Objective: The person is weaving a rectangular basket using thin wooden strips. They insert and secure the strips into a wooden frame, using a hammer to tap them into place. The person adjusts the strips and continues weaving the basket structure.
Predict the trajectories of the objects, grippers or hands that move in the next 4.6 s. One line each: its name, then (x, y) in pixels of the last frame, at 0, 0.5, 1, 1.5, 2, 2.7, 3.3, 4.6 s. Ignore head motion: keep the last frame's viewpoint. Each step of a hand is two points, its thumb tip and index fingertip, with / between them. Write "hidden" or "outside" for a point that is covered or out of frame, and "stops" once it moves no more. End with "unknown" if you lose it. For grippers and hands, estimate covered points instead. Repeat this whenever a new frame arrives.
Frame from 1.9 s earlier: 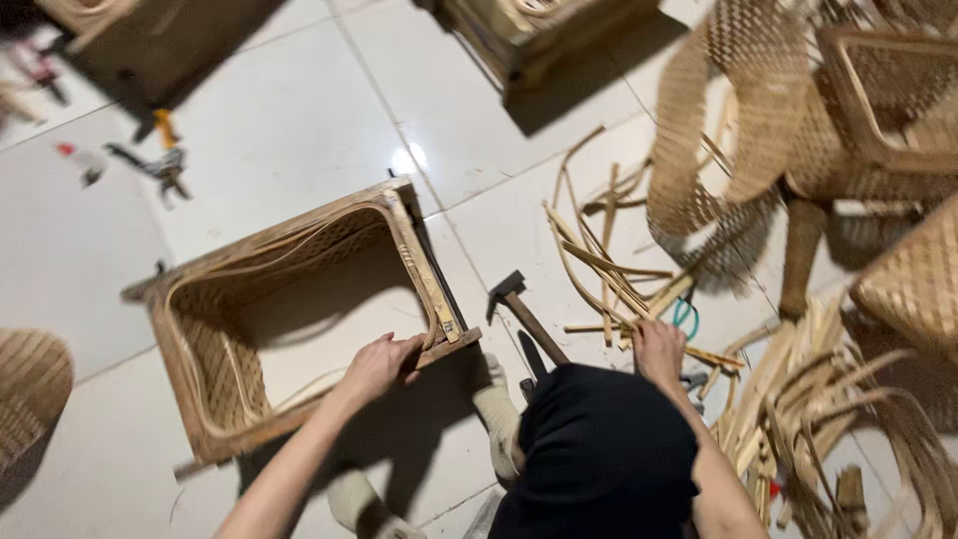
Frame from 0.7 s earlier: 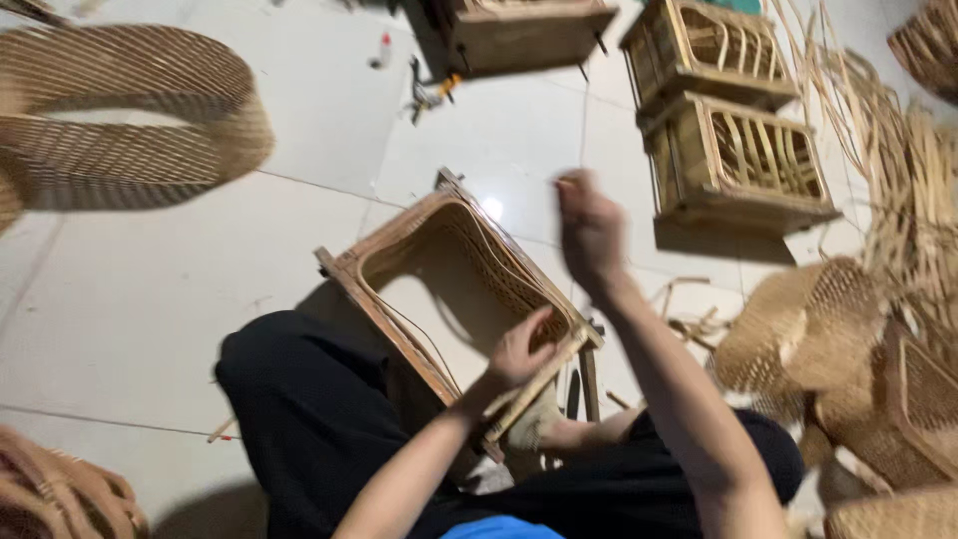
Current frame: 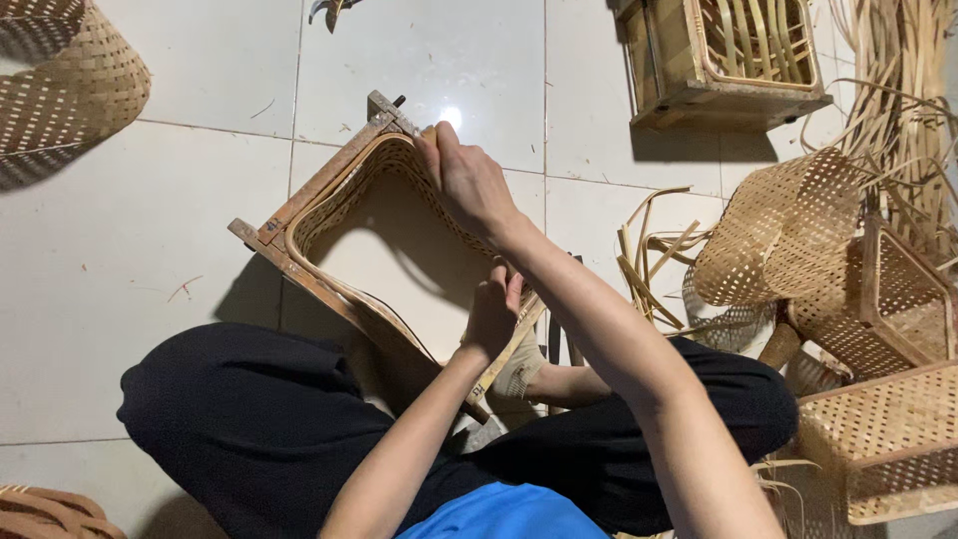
wooden frame holding a woven basket: (397, 262) (416, 271) (416, 271) (413, 288) (422, 285) (411, 280) (389, 272) (407, 286)
long pale bamboo strip: (464, 210) (426, 223) (418, 227) (429, 233) (453, 244) (466, 243) (461, 235) (461, 235)
long tan bamboo strip: hidden hidden hidden hidden hidden hidden (652, 401) (671, 400)
left hand: (517, 273)/(511, 273) (489, 279)/(487, 268) (493, 283)/(497, 281) (473, 258)/(480, 265) (507, 339)/(497, 330) (489, 349)/(479, 333) (454, 360)/(456, 344) (484, 362)/(474, 352)
right hand: (425, 144)/(439, 147) (402, 197)/(403, 186) (403, 221)/(396, 193) (492, 226)/(487, 220) (467, 285)/(466, 297) (523, 198)/(519, 198) (638, 336)/(636, 334) (617, 366)/(620, 370)

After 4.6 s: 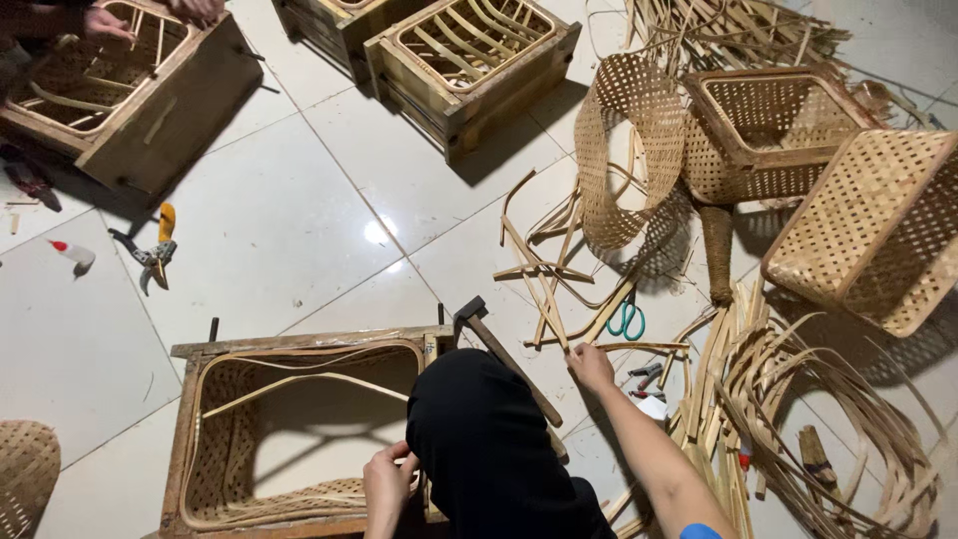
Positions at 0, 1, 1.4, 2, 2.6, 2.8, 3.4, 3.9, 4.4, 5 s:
wooden frame holding a woven basket: (304, 437) (301, 442) (314, 457) (297, 430) (276, 431) (270, 435) (264, 440) (321, 418) (312, 421) (300, 427)
long tan bamboo strip: (636, 347) (634, 348) (660, 258) (158, 479) (230, 416) (229, 417) (235, 413) (288, 423) stops
left hand: (419, 449)/(410, 444) (414, 458)/(408, 459) (409, 434)/(406, 426) (359, 426)/(361, 413) (355, 411)/(360, 400) (351, 415)/(352, 400) (335, 418)/(329, 400) (363, 427)/(366, 422) (359, 434)/(359, 414) (341, 423)/(337, 411)
right hand: (561, 356)/(570, 355) (591, 330)/(593, 326) (669, 203)/(664, 203) (92, 481)/(117, 458) (155, 429)/(184, 406) (164, 420)/(192, 398) (213, 398)/(211, 389) (261, 412)/(252, 407) (270, 414)/(262, 407) (280, 414)/(268, 408)

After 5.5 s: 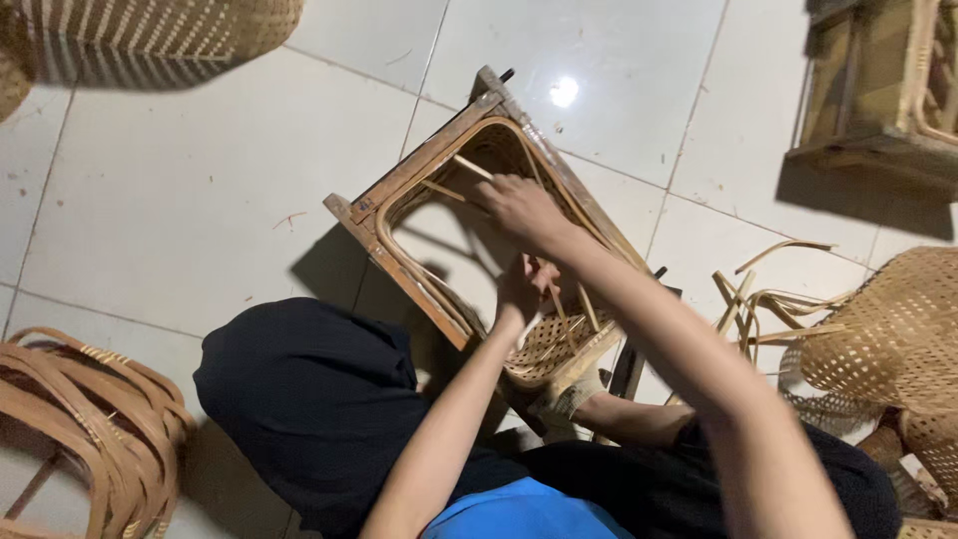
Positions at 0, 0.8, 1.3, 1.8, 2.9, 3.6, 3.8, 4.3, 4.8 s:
wooden frame holding a woven basket: (497, 252) (533, 286) (539, 207) (542, 216) (539, 215) (547, 213) (540, 224) (552, 220) (552, 235)
hammer with wooden handle: (632, 359) (632, 359) (632, 359) (632, 359) (780, 323) (703, 367) (734, 348) (803, 209) (668, 124)
long tan bamboo strip: (506, 237) (590, 198) stops
left hand: (545, 269)/(540, 270) (476, 328)/(483, 276) (514, 314)/(532, 263) (529, 328)/(541, 276) (536, 327)/(548, 277) (540, 330)/(547, 280) (561, 305)/(554, 254) (613, 162)/(596, 122) (588, 157)/(593, 132)
right hand: (492, 199)/(481, 179) (610, 366)/(600, 361) (652, 266)/(646, 252) (666, 284)/(673, 271) (669, 321)/(648, 280) (661, 368)/(668, 349) (674, 335)/(669, 310) (735, 231)/(764, 194) (588, 143)/(563, 104)

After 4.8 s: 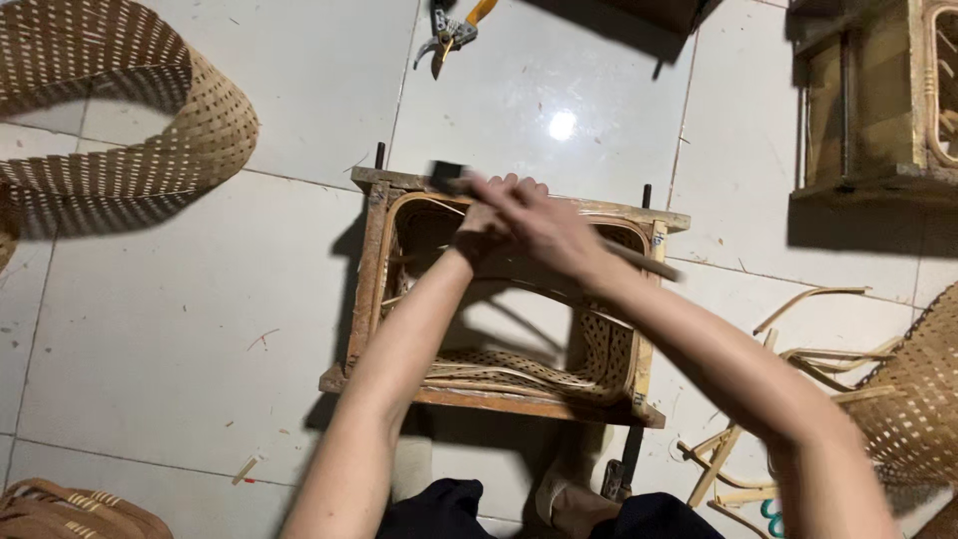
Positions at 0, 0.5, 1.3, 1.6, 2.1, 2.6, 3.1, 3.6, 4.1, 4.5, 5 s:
wooden frame holding a woven basket: (509, 296) (504, 290) (481, 287) (476, 280) (500, 282) (497, 280) (494, 293) (497, 284) (496, 283) (490, 281) (513, 289)
hammer with wooden handle: (546, 220) (657, 213) (709, 349) (669, 348) stops
short curved bamboo strip: (805, 295) (805, 295) (805, 295) (821, 279) (804, 270) (610, 306) (597, 317) (597, 307) (583, 294) (609, 299) (604, 302)
left hand: (536, 212)/(538, 186) (551, 267)/(541, 216) (528, 413)/(524, 364) (527, 412)/(524, 363) (539, 410)/(536, 367) (538, 409)/(538, 369) (557, 397)/(541, 354) (532, 205)/(545, 203) (533, 211)/(539, 200) (512, 404)/(501, 349) (491, 400)/(489, 375)
right hand: (515, 212)/(472, 184) (654, 229)/(663, 200) (662, 336)/(668, 324) (764, 315)/(765, 305) (824, 202)/(817, 200) (632, 213)/(615, 213) (598, 222)/(589, 227) (585, 225)/(582, 240) (585, 228)/(581, 234) (587, 257)/(575, 231) (395, 310)/(410, 287)

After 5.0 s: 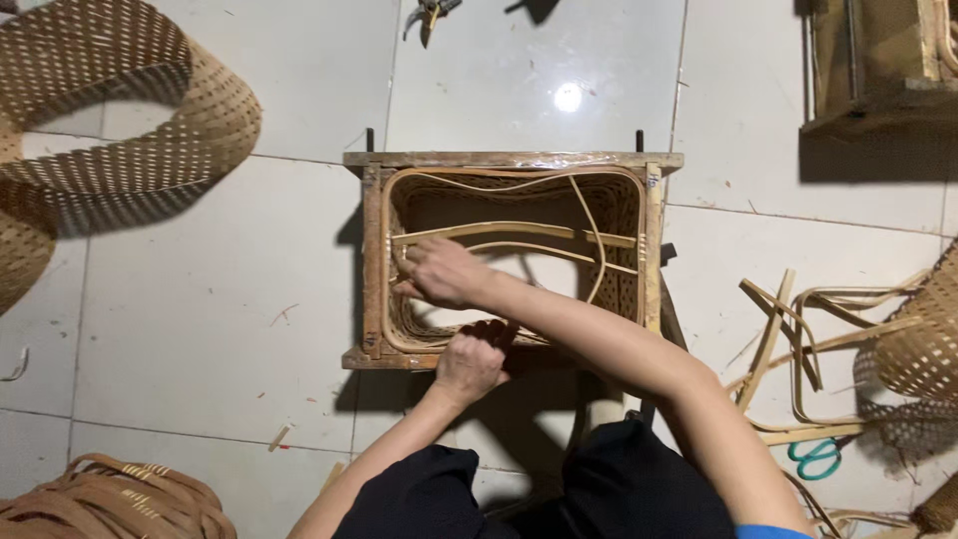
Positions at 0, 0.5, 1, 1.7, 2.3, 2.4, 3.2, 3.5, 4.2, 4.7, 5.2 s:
wooden frame holding a woven basket: (512, 259) (506, 253) (470, 265) (494, 253) (502, 250) (498, 248) (489, 255) (487, 251) (499, 260) stops
short bent bamboo strip: (789, 319) (789, 319) (789, 319) (776, 228) (565, 257) (564, 257) (554, 263) (550, 262) (554, 251) stops
left hand: (500, 368)/(496, 344) (508, 368)/(493, 341) (506, 374)/(493, 329) (514, 371)/(501, 324) (521, 366)/(503, 326) (528, 357)/(504, 314) (501, 176)/(503, 168) (501, 173)/(505, 165) (468, 377)/(461, 327) stops
right hand: (395, 288)/(409, 266) (488, 300)/(500, 292) (554, 349)/(549, 314) (781, 203)/(774, 198) (566, 168)/(560, 173) (563, 174)/(561, 179) (540, 201)/(542, 196) (541, 193)/(538, 191) (490, 346)/(477, 321) stops

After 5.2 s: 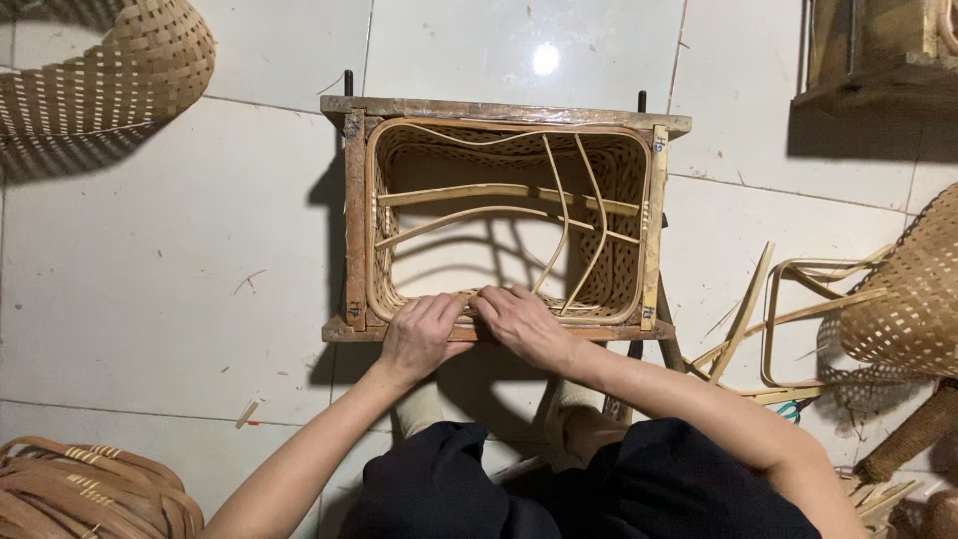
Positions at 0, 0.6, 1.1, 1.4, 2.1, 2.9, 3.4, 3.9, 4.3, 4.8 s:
wooden frame holding a woven basket: (506, 222) (507, 216) (510, 213) (505, 220) (499, 221) (461, 218) (461, 223) (474, 235) (493, 239) (498, 232)
long straight bamboo strip: (793, 316) (793, 316) (793, 316) (793, 316) (793, 316) (780, 325) (755, 325) stops
short brown bamboo strip: hidden hidden hidden hidden hidden (804, 285) (810, 290) (818, 313) (777, 326) (779, 329)
left hand: (468, 347)/(458, 298) (469, 344)/(457, 302) (471, 343)/(459, 307) (473, 348)/(468, 299) (480, 344)/(477, 302) (467, 349)/(456, 305) (466, 353)/(456, 308) (484, 348)/(471, 312) (495, 354)/(486, 315) (484, 354)/(474, 311)
right hand: (494, 318)/(477, 294) (496, 313)/(475, 294) (490, 319)/(476, 303) (518, 316)/(488, 291) (514, 319)/(490, 302) (825, 304)/(831, 310) (796, 297)/(811, 277) (808, 311)/(814, 302) (781, 313)/(793, 291) (795, 310)/(787, 305)

